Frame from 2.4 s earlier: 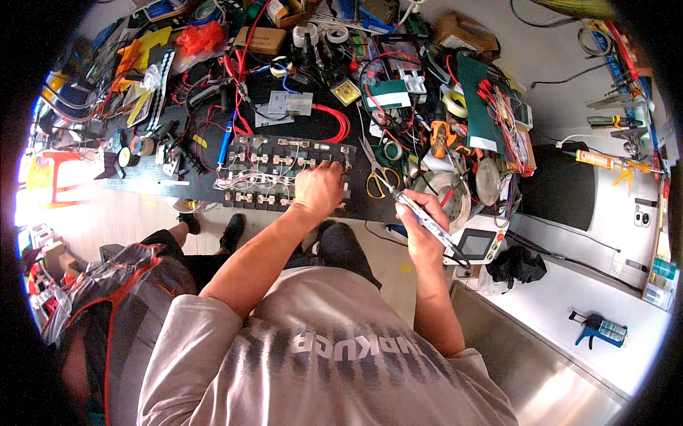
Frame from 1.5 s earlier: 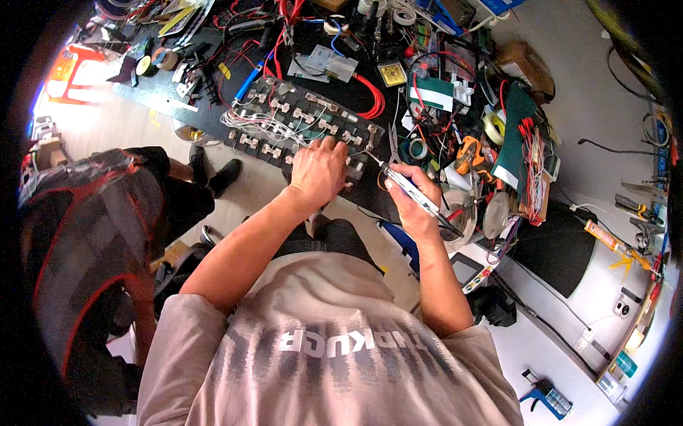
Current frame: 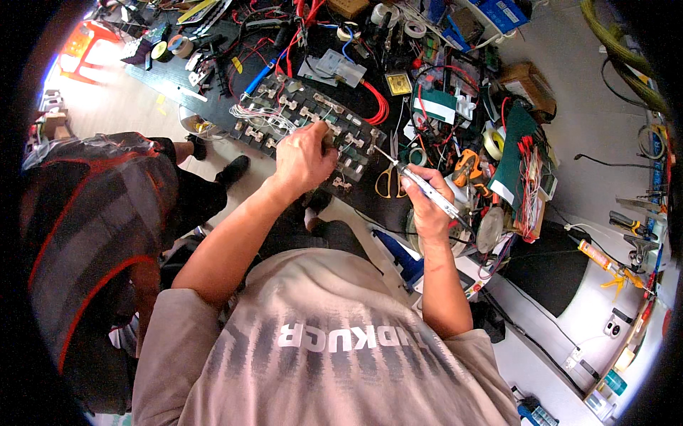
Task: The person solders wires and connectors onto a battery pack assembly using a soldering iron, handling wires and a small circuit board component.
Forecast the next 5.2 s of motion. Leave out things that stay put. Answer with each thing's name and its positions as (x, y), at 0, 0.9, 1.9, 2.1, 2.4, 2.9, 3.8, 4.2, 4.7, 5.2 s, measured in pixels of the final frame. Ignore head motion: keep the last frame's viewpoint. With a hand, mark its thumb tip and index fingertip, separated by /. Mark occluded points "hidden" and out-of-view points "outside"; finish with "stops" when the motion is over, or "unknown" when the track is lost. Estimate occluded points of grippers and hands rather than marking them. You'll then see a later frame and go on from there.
soldering iron: (426, 190) (413, 181) (405, 181) (401, 183) (401, 184) (400, 184) (414, 189) (420, 203) (432, 219) (421, 248)
left hand: (331, 148)/(324, 141) (342, 156)/(335, 149) (343, 159)/(331, 150) (342, 158)/(330, 150) (341, 157)/(329, 150) (340, 157)/(329, 150) (331, 158)/(333, 149) (331, 139)/(327, 136) (328, 131)/(328, 124) (333, 173)/(344, 176)
right hand: (408, 181)/(410, 170) (394, 171)/(397, 160) (386, 174)/(388, 161) (383, 176)/(386, 163) (382, 177)/(385, 166) (381, 176)/(383, 164) (398, 180)/(401, 169) (406, 193)/(410, 183) (419, 206)/(424, 197) (410, 233)/(418, 224)

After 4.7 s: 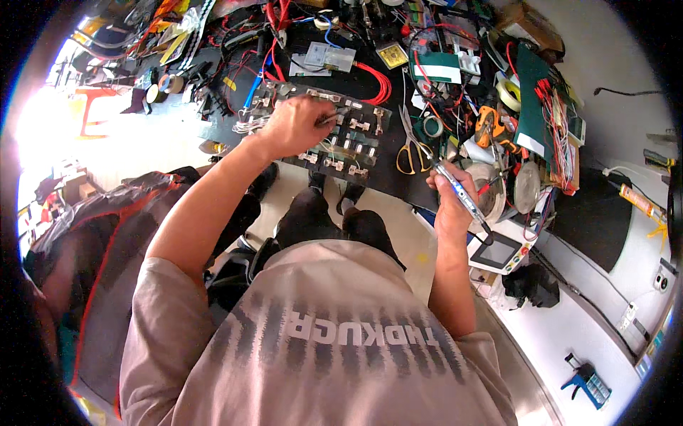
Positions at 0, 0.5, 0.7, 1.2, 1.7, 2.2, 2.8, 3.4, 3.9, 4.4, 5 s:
soldering iron: (457, 189) (451, 221) (447, 237) (404, 248) (382, 233) (380, 230) (378, 232) (373, 240) (366, 236) (357, 226) (357, 224)
bundle of thin white wires: (251, 126) (264, 127) (263, 123) (268, 106) hidden hidden hidden hidden hidden hidden hidden
left hand: (328, 124)/(327, 117) (346, 163)/(358, 163) (348, 163)/(360, 163) (351, 164)/(354, 156) (349, 163)/(356, 153) (351, 160)/(358, 153) (350, 153)/(356, 148) (325, 153)/(337, 154) (326, 154)/(332, 150) (323, 152)/(333, 147) (329, 152)/(336, 144)
right hand: (440, 178)/(444, 167) (436, 207)/(444, 196) (435, 223)/(443, 214) (388, 234)/(399, 226) (366, 220)/(377, 210) (366, 216)/(375, 208) (367, 218)/(375, 210) (358, 225)/(368, 216) (350, 222)/(361, 213) (342, 210)/(351, 202) (342, 209)/(351, 200)

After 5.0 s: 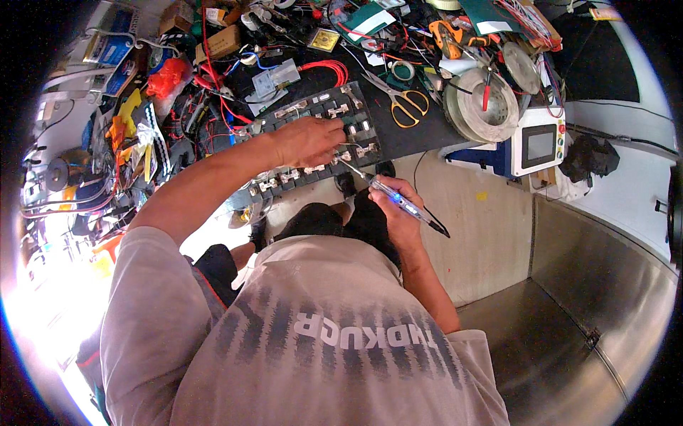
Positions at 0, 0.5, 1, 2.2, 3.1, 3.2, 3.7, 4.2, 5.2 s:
soldering iron: (397, 199) (405, 202) (413, 199) (391, 241) (352, 242) (352, 243) (348, 228) (348, 233) (341, 240)
bundle of thin white wires: hidden (324, 137) (319, 151) (254, 176) (256, 169) (257, 168) (257, 168) (254, 169) (248, 176)
left hand: (331, 153)/(332, 142) (323, 148)/(319, 139) (308, 159)/(311, 152) (309, 166)/(314, 159) (311, 161)/(316, 155) (309, 161)/(315, 156) (313, 161)/(315, 153) (311, 161)/(315, 154) (288, 165)/(296, 160)
right hand: (375, 194)/(378, 181) (381, 200)/(384, 188) (391, 198)/(393, 184) (374, 231)/(384, 219) (336, 230)/(349, 220) (333, 224)/(345, 214) (330, 212)/(340, 203) (330, 214)/(340, 205) (324, 225)/(336, 216)

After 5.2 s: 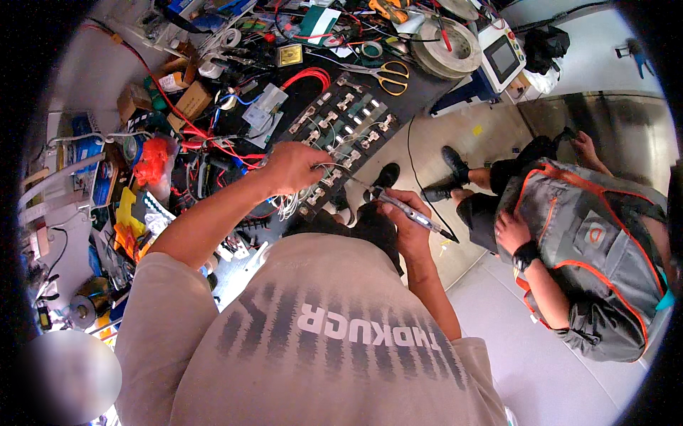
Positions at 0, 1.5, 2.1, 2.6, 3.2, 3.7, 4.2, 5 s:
soldering iron: (406, 211) (409, 216) (399, 215) (393, 210) (394, 210) (413, 216) (418, 223) (425, 231)
bundle of thin white wires: (288, 202) (290, 200) (290, 204) (289, 203) (290, 204) (290, 203) (290, 202) (321, 168)
left hand: (321, 172)/(325, 166) (324, 180)/(328, 171) (325, 182)/(328, 171) (326, 183)/(328, 170) (324, 183)/(330, 169) (328, 177)/(330, 164) (322, 163)/(323, 155) (308, 196)/(309, 188)
right hand: (385, 205)/(388, 193) (388, 212)/(391, 200) (375, 209)/(378, 197) (372, 207)/(375, 196) (372, 206)/(375, 196) (394, 212)/(397, 201) (399, 222)/(402, 210) (408, 230)/(409, 216)

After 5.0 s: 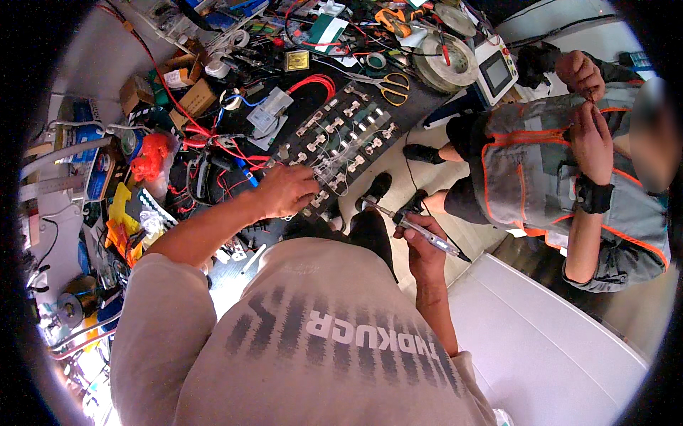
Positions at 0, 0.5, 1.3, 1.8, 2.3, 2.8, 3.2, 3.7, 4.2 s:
soldering iron: (424, 233) (423, 236) (403, 233) (407, 240) (395, 254) (371, 249) (366, 245) stops
right hand: (408, 232)/(408, 219) (407, 235)/(408, 223) (383, 231)/(385, 222) (388, 237)/(391, 227) (377, 251)/(381, 238) (355, 240)/(362, 230) (352, 240)/(358, 228) stops

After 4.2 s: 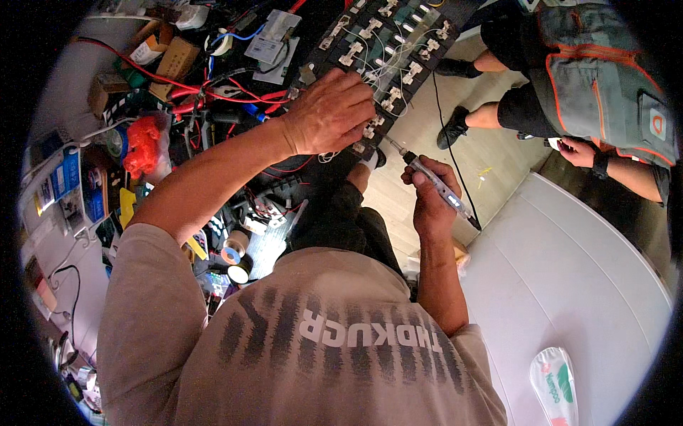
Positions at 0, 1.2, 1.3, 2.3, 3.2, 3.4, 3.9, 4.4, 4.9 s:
soldering iron: (433, 179) (476, 161) (480, 158) (502, 57) (387, 55) (384, 58) (382, 62) (389, 45) (418, 8)
bundle of thin white wires: (376, 81) (378, 81) (378, 78) (345, 107) (345, 113) (348, 113) (348, 112) (349, 113) (354, 109)
left hand: (359, 128)/(367, 114) (361, 125)/(364, 115) (362, 125)/(364, 115) (325, 135)/(313, 138) (339, 134)/(334, 139) (338, 134)/(333, 139) (338, 133)/(333, 138) (327, 148)/(324, 152) (308, 153)/(292, 153)
right hand: (417, 175)/(420, 162) (467, 159)/(467, 145) (472, 157)/(471, 142) (476, 61)/(471, 47) (369, 78)/(355, 71) (367, 80)/(351, 73) (363, 85)/(347, 78) (373, 66)/(356, 58) (402, 23)/(387, 16)

